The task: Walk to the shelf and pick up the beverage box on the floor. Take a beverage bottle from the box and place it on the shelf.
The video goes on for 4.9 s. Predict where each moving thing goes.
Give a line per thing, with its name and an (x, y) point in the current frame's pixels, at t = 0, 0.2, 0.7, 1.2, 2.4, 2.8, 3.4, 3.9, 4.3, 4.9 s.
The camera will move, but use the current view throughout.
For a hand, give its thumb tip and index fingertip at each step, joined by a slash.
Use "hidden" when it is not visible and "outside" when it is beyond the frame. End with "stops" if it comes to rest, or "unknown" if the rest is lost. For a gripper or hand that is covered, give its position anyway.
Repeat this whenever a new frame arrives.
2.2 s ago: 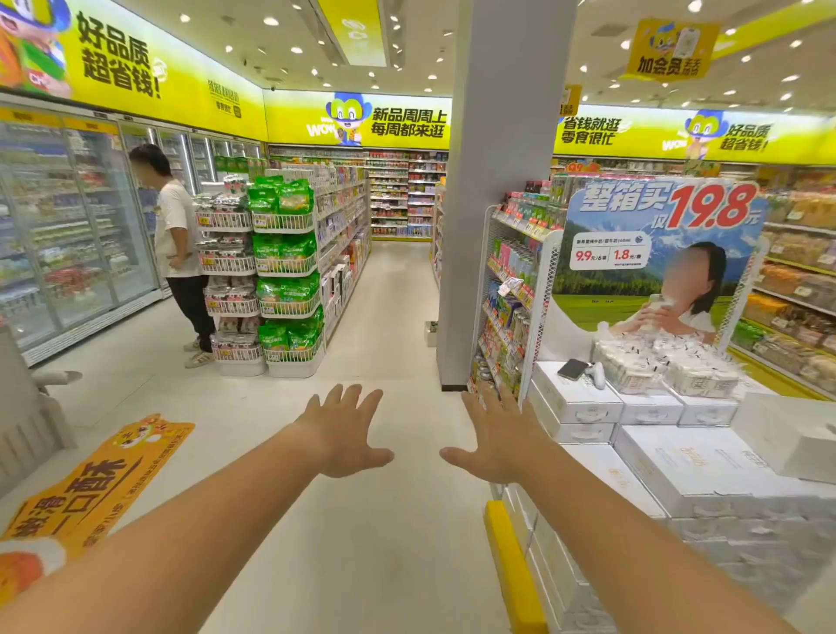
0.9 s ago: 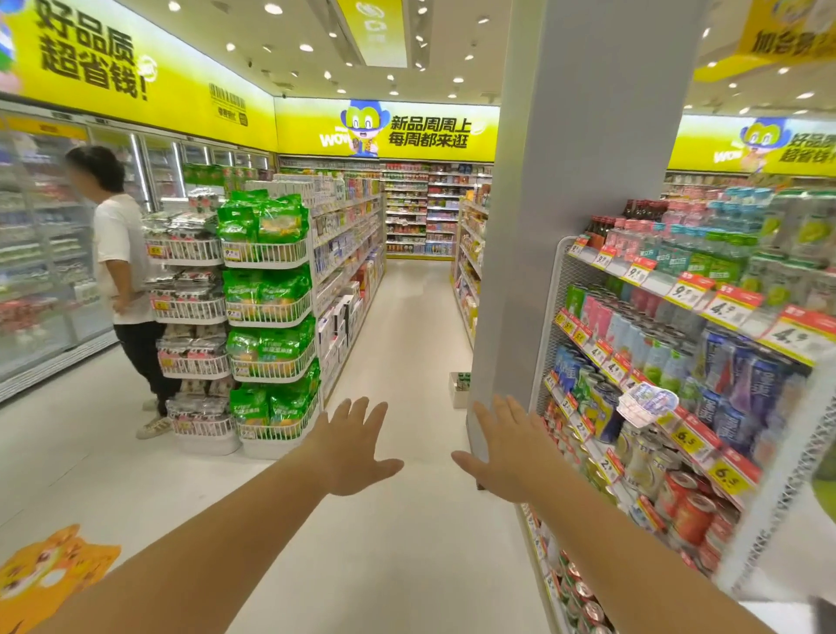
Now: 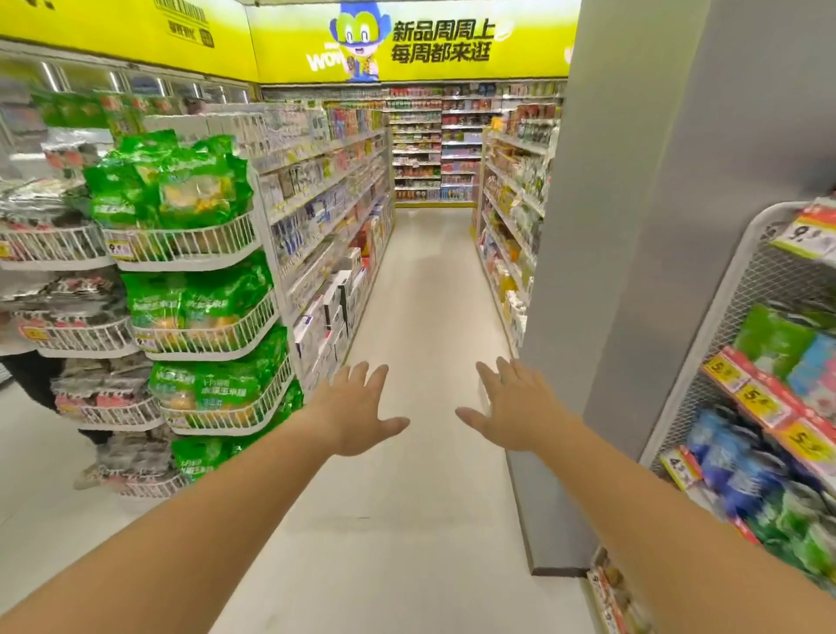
green-capped Starbucks coffee bottle: hidden hidden hidden (493, 385) (493, 385) (493, 385) (494, 387) (498, 373) (511, 351) (537, 287)
green-capped Starbucks coffee bottle: hidden hidden hidden (502, 398) (502, 398) (502, 398) (504, 397) (504, 385) (513, 359) (542, 296)
left hand: (406, 416)/(383, 358) (407, 346)/(391, 307) (436, 267)/(431, 247) (470, 238)/(470, 225) (496, 318)/(511, 317) (491, 368)/(505, 366) (492, 392)/(495, 392) (493, 378)/(498, 376) (508, 357)/(512, 354) (538, 291)/(543, 288)
right hand: (460, 404)/(483, 357) (451, 343)/(470, 313) (464, 270)/(480, 256) (489, 241)/(504, 234) (497, 323)/(510, 331) (490, 374)/(503, 381) (498, 395)/(507, 396) (499, 385)/(503, 383) (509, 359)/(515, 359) (540, 295)/(547, 300)

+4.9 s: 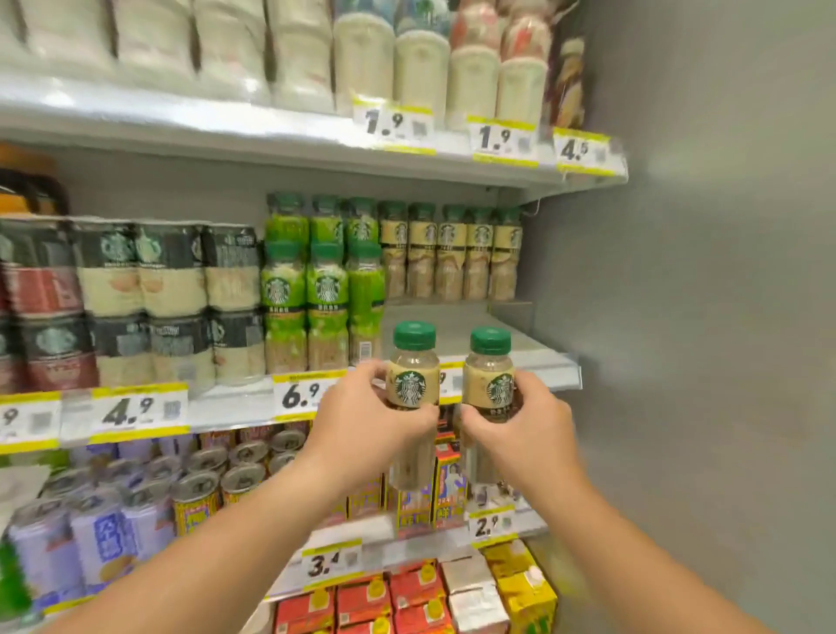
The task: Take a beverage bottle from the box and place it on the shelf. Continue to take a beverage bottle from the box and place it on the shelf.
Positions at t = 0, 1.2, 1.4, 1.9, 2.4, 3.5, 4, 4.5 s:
green-capped Starbucks coffee bottle: (411, 403) (412, 298) (409, 296) stops
green-capped Starbucks coffee bottle: (487, 403) (471, 303) (457, 301) (432, 298) (433, 297) (435, 285) stops
left hand: (436, 411)/(411, 390) (429, 331)/(396, 320) (423, 329)/(397, 318) (410, 326)/(393, 313) (417, 329)/(390, 314) (435, 496)/(391, 435) outside outside
right hand: (463, 410)/(487, 399) (464, 331)/(470, 321) (451, 330)/(458, 319) (427, 327)/(436, 315) (425, 328)/(436, 315) (465, 476)/(484, 415) outside outside

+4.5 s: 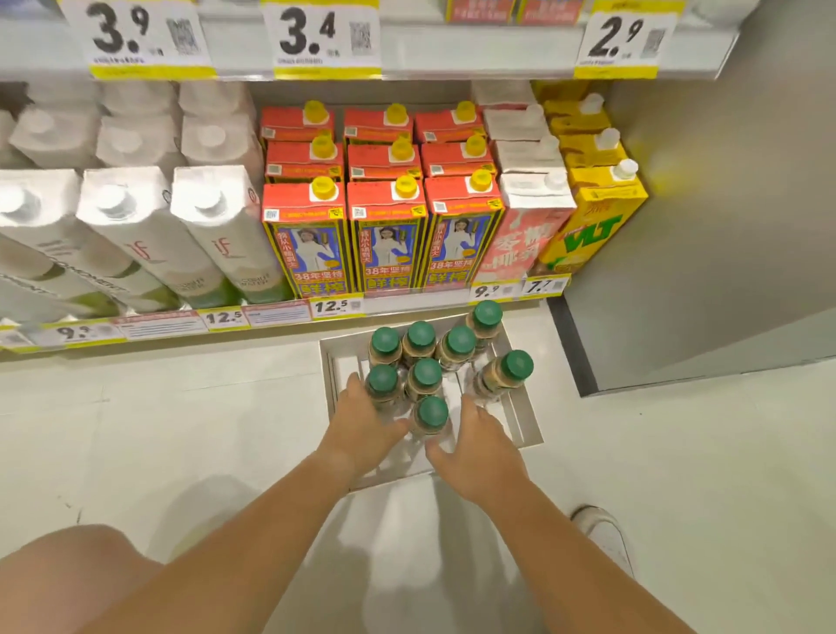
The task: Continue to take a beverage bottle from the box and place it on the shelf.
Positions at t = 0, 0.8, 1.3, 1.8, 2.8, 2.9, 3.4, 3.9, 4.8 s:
green-capped Starbucks coffee bottle: (384, 393) (393, 327) outside hidden hidden hidden hidden hidden hidden
green-capped Starbucks coffee bottle: (430, 422) (462, 355) hidden hidden hidden hidden hidden hidden hidden
left hand: (411, 421)/(375, 387) (412, 357)/(398, 318) outside unknown
right hand: (427, 439)/(458, 400) (442, 386)/(446, 347) outside unknown

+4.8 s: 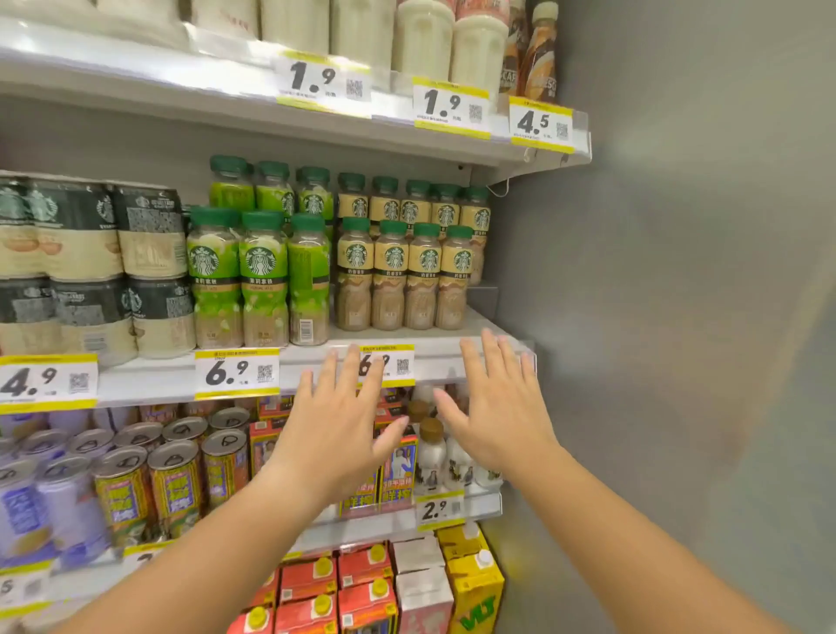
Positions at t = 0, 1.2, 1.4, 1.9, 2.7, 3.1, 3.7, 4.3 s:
green-capped Starbucks coffee bottle: hidden outside outside outside (353, 440) (380, 252) (358, 278) (360, 275)
green-capped Starbucks coffee bottle: hidden outside outside outside (462, 434) (499, 257) (491, 278) (492, 283)
left hand: (404, 415)/(373, 360) outside outside outside (371, 474)/(359, 440) (409, 261)/(372, 236) (373, 279)/(353, 272) (375, 309)/(358, 303)
right hand: (439, 387)/(466, 336) outside outside outside (443, 457)/(449, 417) (485, 267)/(504, 242) (484, 279)/(490, 264) (488, 287)/(495, 271)

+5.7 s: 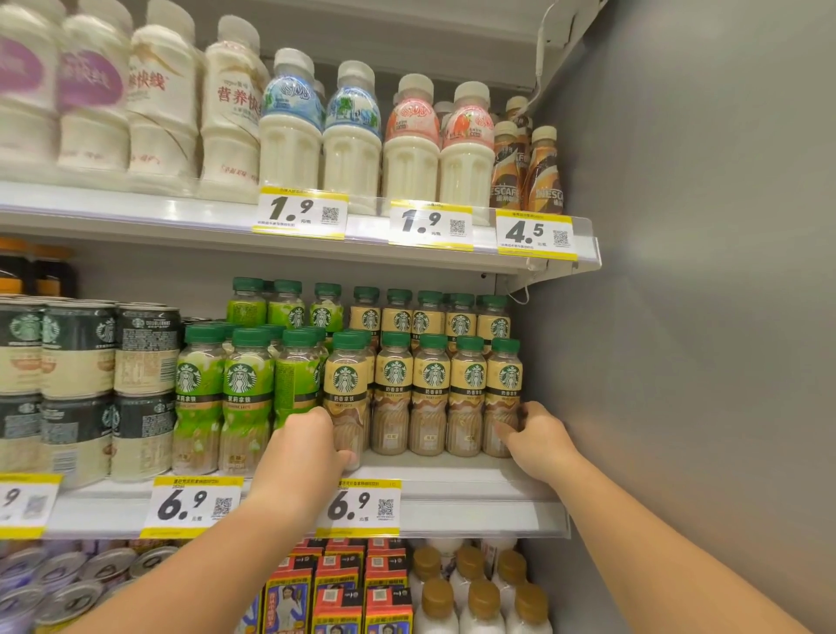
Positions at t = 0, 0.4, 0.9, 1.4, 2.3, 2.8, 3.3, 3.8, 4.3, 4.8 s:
green-capped Starbucks coffee bottle: (346, 397) (348, 377) stops
green-capped Starbucks coffee bottle: outside outside outside outside outside outside outside outside (384, 374) (395, 396)
green-capped Starbucks coffee bottle: outside outside outside outside outside outside outside outside (463, 379) (452, 401)
left hand: (353, 448)/(323, 448) (356, 477)/(314, 426) outside/(285, 565) outside outside outside outside outside (407, 390)/(378, 403) (421, 408)/(375, 391)
right hand: (499, 424)/(516, 412) (461, 442)/(501, 417) outside/(414, 561) outside outside outside outside outside (441, 385)/(468, 399) (433, 398)/(461, 413)

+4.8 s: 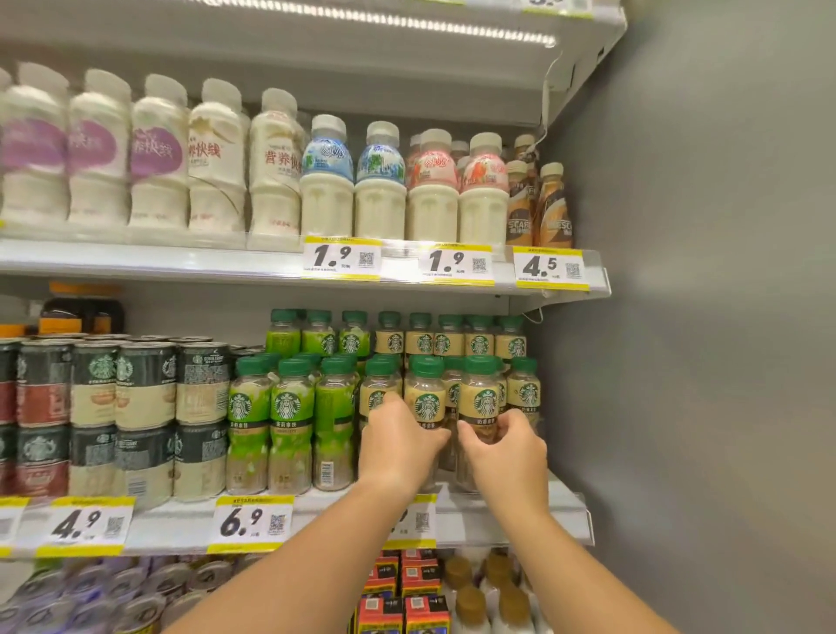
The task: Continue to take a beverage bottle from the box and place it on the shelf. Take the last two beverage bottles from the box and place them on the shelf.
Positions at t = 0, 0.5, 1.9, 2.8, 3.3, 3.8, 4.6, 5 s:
green-capped Starbucks coffee bottle: (478, 420) (471, 427) (454, 422) (454, 422) hidden hidden hidden hidden
left hand: (450, 427)/(407, 412) (447, 447)/(405, 427) (429, 465)/(401, 460) outside outside outside outside outside
right hand: (461, 418)/(488, 431) (454, 451)/(484, 439) (442, 459)/(474, 432) outside outside outside outside outside

